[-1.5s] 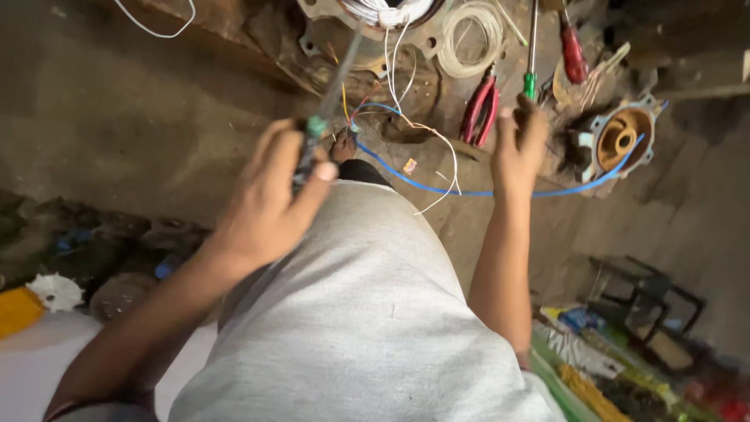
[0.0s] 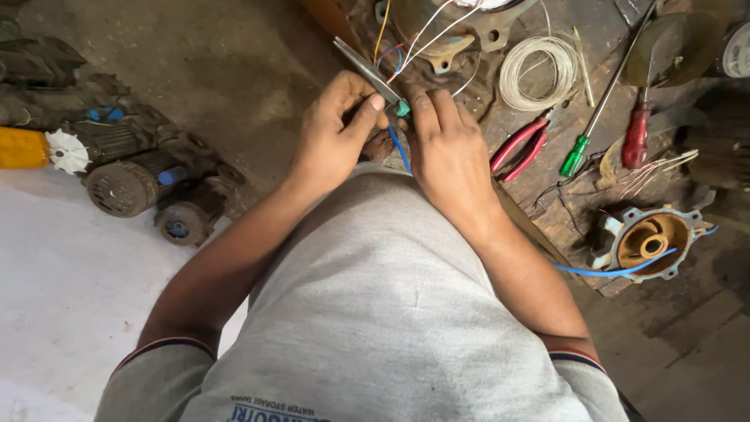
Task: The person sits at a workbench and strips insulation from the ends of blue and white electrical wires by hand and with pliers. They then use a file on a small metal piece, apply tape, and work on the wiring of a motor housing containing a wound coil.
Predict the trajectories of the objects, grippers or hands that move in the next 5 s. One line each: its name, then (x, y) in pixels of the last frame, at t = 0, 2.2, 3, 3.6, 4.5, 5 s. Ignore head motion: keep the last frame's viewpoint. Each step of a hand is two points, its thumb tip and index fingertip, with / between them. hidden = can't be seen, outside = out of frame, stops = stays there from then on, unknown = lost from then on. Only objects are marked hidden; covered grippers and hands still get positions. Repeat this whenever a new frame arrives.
teal-handled needle-nose pliers: (393, 100) (498, 168) (299, 60) (324, 100) (349, 99) (353, 94)
red-handled pliers: (524, 144) (524, 144) (534, 133) (425, 187) (418, 175) (435, 186)
left hand: (379, 99)/(376, 101) (368, 56)/(357, 41) (273, 100)/(296, 84) (314, 108)/(299, 101) (334, 108)/(312, 96) (344, 104)/(321, 89)
right hand: (407, 127)/(413, 81) (476, 189)/(492, 161) (517, 133)/(544, 135) (399, 198)/(411, 200) (395, 180)/(421, 188) (408, 199)/(419, 187)

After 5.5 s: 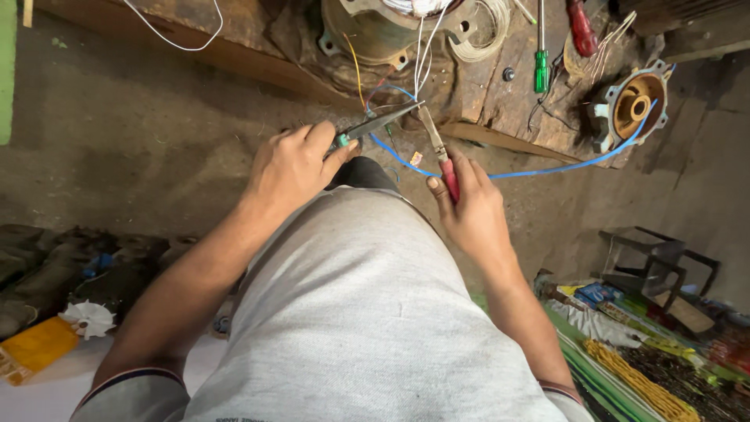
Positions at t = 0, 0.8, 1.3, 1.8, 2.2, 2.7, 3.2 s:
teal-handled needle-nose pliers: (353, 132) (259, 69) (276, 21) (277, 13) (279, 6) outside outside
red-handled pliers: (446, 168) (500, 118) (496, 101) stops
motor housing with white wound coil: (398, 14) (398, 14) (398, 14) outside outside outside outside
blue cable with colored wire ends: (498, 176) (498, 176) (498, 176) (498, 176) (498, 176) (506, 166) (536, 162)
left hand: (353, 146)/(324, 147) (285, 99)/(264, 92) (312, 25)/outside (350, 19)/outside outside (383, 83)/(379, 62) (380, 55)/(370, 46)
right hand: (432, 180)/(445, 157) (491, 130)/(518, 96) (503, 50)/(533, 24) unknown

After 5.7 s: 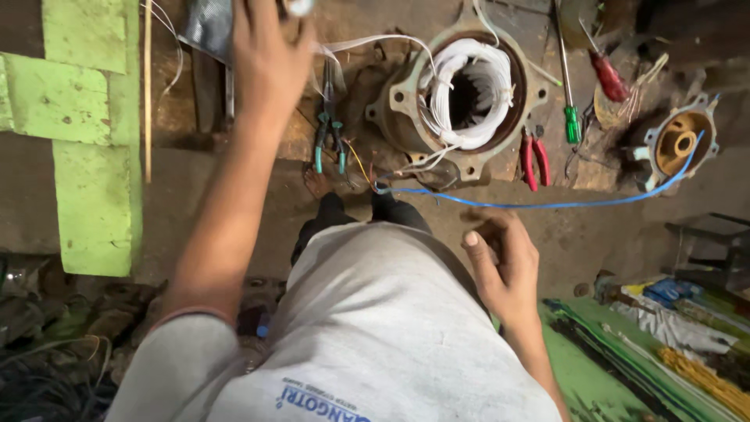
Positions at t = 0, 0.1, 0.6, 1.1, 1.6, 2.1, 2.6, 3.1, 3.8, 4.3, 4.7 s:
blue cable with colored wire ends: (527, 206) (527, 206) (527, 206) (527, 206) (535, 215) (531, 221) (530, 221) (527, 222) (526, 220) (523, 227) (532, 223)
roll of black electrical tape: (298, 6) (336, 67) (375, 204) (406, 245) (426, 233) (399, 191) (407, 194) (397, 167) (392, 165) (396, 140) (402, 180)
left hand: (316, 9)/outside (336, 84)/(320, 46) (360, 238)/(376, 226) (398, 251)/(393, 232) (386, 178)/(382, 159) (380, 201)/(376, 174) (378, 203)/(379, 190) (390, 199)/(380, 195) (397, 171)/(382, 177) (399, 166)/(371, 172) (391, 176)/(375, 173)
right hand: (467, 232)/(472, 214) (450, 232)/(455, 214) (391, 227)/(385, 222) (412, 266)/(411, 253) (438, 244)/(435, 247) (408, 204)/(407, 207) (425, 231)/(419, 182) (412, 194)/(428, 160) (405, 195)/(421, 185) (433, 180)/(446, 169) (414, 187)/(428, 185)

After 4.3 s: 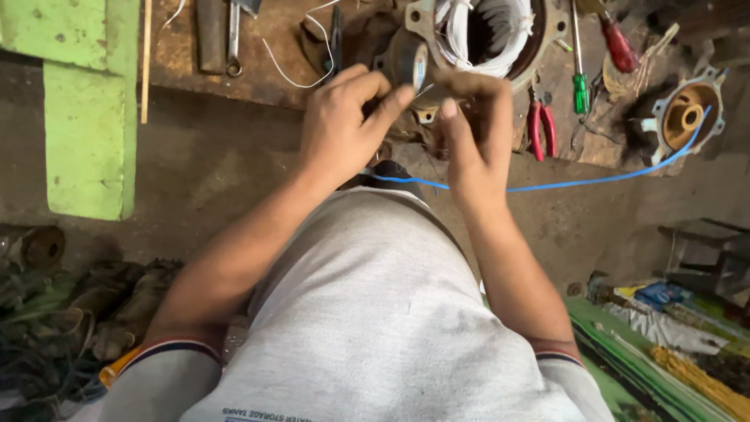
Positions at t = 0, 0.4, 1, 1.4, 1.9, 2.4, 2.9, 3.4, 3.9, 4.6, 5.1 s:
blue cable with colored wire ends: (530, 189) (539, 185) (548, 186) (581, 183) (548, 186) (548, 184) (544, 185) (525, 191) (521, 183) stops
roll of black electrical tape: (409, 64) (412, 115) (411, 90) (430, 76) (423, 127) (429, 129) (506, 221) hidden hidden hidden hidden
curled black rubber sheet: (247, 6) (247, 6) (247, 6) (247, 6) (247, 6) (247, 6) (247, 6) (247, 6) (247, 6) outside outside
left hand: (411, 92)/(380, 103) (401, 107)/(385, 105) (411, 100)/(398, 109) (411, 107)/(396, 98) (422, 113)/(407, 105) (429, 113)/(419, 116) (417, 103)/(412, 124) (430, 128)/(424, 124) (360, 77)/(348, 85) (306, 49)/(301, 31) (287, 25)/outside
right hand: (447, 107)/(460, 96) (424, 124)/(439, 119) (426, 131)/(439, 120) (481, 86)/(473, 70) (426, 137)/(420, 109) (423, 137)/(415, 115) (504, 251)/(477, 236) (515, 64)/(528, 31) (541, 105)/(552, 90) (507, 108)/(508, 103) (500, 155)/(502, 147)

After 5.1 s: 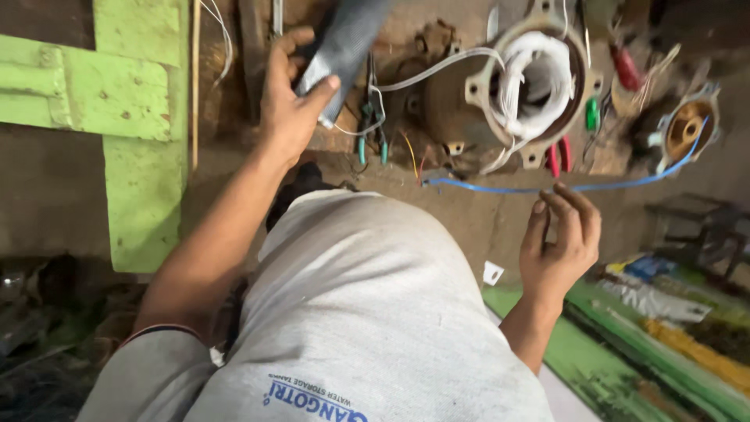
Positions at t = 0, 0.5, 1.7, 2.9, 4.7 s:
curled black rubber sheet: (346, 47) hidden outside hidden hidden
left hand: (336, 85)/(307, 36) (331, 130)/(306, 104) outside/(3, 367) outside unknown
right hand: (545, 201)/(547, 194) (499, 269)/(502, 264) outside outside outside

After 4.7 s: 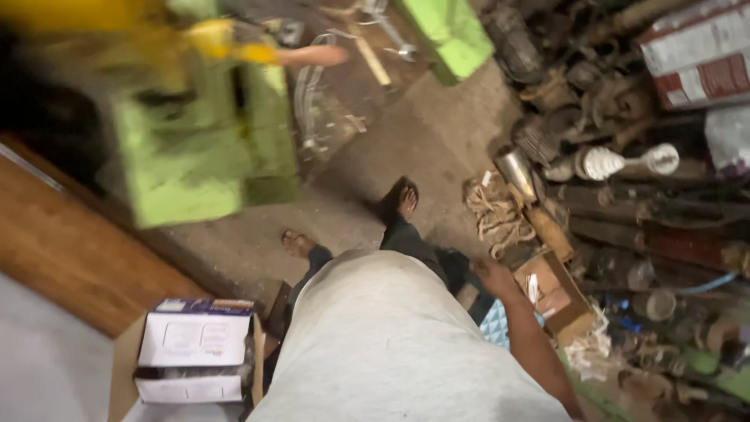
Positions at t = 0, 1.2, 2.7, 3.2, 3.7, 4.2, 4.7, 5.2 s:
left hand: (45, 246)/(31, 252) outside outside outside outside outside outside outside
right hand: (470, 262)/(473, 254) (610, 10)/outside outside outside outside outside outside outside

